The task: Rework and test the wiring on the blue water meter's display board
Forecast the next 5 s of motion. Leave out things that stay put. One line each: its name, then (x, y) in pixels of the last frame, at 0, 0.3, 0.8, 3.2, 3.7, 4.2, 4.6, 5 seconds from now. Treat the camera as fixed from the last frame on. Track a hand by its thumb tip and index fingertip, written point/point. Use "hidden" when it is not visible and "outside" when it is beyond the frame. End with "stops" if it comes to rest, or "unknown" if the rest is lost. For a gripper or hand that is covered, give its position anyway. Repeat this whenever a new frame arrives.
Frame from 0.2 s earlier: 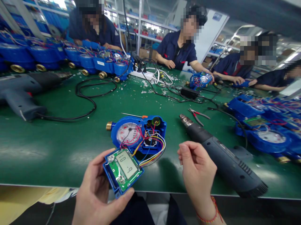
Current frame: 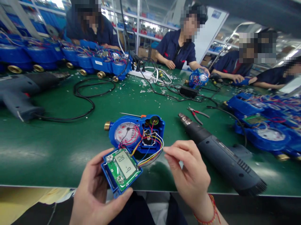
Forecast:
right hand: (169, 155)/(164, 153) (164, 151)/(158, 151) (174, 139)/(173, 148) (169, 155)/(166, 154) (187, 138)/(180, 149) (160, 145)/(156, 149) (155, 152)/(153, 161) (190, 142)/(178, 154)

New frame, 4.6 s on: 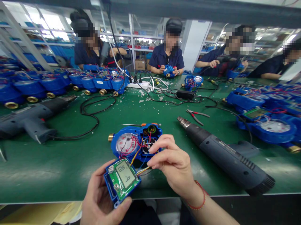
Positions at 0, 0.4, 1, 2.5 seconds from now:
right hand: (152, 158)/(151, 166) (182, 144)/(174, 158) (159, 156)/(151, 164) (165, 159)/(163, 165)

